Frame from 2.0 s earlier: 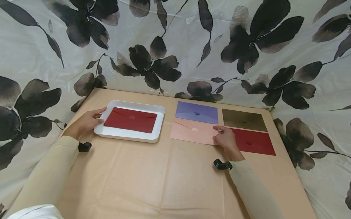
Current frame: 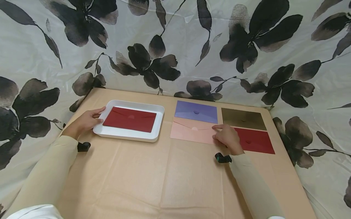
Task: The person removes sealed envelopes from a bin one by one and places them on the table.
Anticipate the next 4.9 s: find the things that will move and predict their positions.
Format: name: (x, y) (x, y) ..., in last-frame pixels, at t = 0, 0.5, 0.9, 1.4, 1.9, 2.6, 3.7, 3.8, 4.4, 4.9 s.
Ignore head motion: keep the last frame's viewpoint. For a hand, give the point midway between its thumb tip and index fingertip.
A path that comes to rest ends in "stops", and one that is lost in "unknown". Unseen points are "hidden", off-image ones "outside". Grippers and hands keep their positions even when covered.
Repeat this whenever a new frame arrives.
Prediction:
right hand: (213, 133) (207, 130) (194, 129) (177, 127) (157, 118) (148, 111) (149, 110) (149, 110) (148, 111) (143, 113)

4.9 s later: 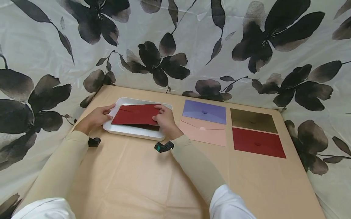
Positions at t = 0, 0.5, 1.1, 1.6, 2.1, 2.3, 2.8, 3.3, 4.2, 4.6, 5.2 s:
red envelope: (137, 114) (140, 113) (148, 115) (157, 117) (165, 122) (170, 123) (181, 125) (189, 128) (201, 134) (208, 137) (221, 142)
right hand: (152, 111) (159, 112) (168, 114) (177, 116) (186, 121) (191, 122) (203, 125) (211, 128) (224, 132) (229, 135) (242, 141)

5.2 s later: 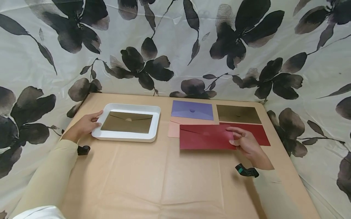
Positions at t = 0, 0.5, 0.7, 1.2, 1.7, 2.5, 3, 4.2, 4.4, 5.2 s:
red envelope: (207, 137) (214, 140) (217, 141) (223, 145) (230, 148) (236, 150) (240, 152) (248, 154) (250, 155) (251, 156)
right hand: (226, 134) (233, 137) (236, 138) (243, 143) (249, 145) (255, 148) (260, 150) (269, 153) stops

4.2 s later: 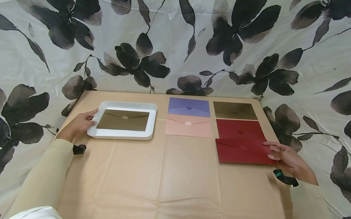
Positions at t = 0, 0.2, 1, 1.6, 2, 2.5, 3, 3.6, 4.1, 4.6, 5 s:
right hand: (265, 150) (266, 150) (266, 152) (265, 152) (267, 152) (268, 153) (266, 152) (266, 151) (263, 148) (247, 139) (237, 132)

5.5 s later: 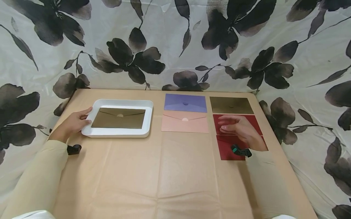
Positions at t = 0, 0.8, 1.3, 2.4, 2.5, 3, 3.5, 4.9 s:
gold envelope: (118, 118) (118, 118) (118, 118) (118, 118) (118, 118) (118, 119) (118, 115) (129, 115)
right hand: (221, 122) (190, 120) (173, 120) (142, 109) (140, 108) (138, 104) (135, 104) (153, 111)

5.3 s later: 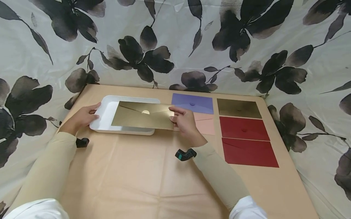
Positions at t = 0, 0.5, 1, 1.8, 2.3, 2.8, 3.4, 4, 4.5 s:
gold envelope: (144, 115) (153, 121) (161, 126) (172, 133) (177, 137) (181, 139) (186, 142) (190, 145) (190, 146)
right hand: (168, 113) (176, 118) (184, 124) (195, 131) (200, 135) (204, 137) (209, 140) (213, 142) (213, 144)

